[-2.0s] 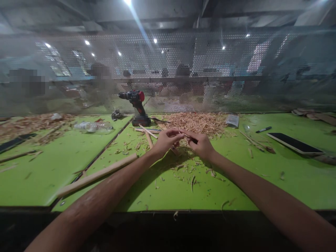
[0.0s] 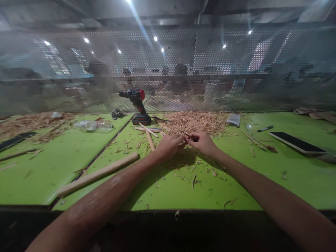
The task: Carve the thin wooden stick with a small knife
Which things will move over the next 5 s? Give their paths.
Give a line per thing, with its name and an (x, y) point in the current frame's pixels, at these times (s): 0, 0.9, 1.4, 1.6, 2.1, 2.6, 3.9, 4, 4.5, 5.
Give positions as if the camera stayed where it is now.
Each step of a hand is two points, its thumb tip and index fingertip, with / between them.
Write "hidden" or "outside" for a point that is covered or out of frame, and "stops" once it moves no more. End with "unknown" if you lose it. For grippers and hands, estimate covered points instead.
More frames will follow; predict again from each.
small dark carving knife: (189, 137) (188, 133) (188, 132) stops
left hand: (185, 142)/(184, 144) (185, 142)/(183, 144) (186, 140)/(185, 137) (187, 141)/(187, 138) stops

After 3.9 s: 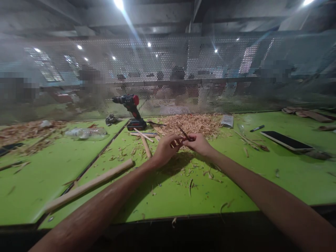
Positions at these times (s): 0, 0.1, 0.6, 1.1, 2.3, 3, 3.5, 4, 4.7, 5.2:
small dark carving knife: (184, 134) (184, 134) (184, 134) (185, 134) (188, 132) (187, 132) (186, 138) (186, 142) (182, 140) (183, 135)

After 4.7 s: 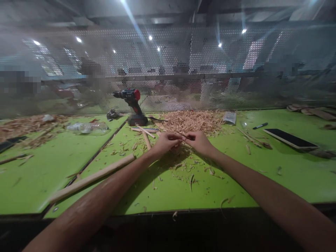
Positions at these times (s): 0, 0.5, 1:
small dark carving knife: (184, 136) (185, 131) (187, 128)
right hand: (181, 139)/(184, 143) (182, 137)/(184, 142) (182, 135)/(183, 136)

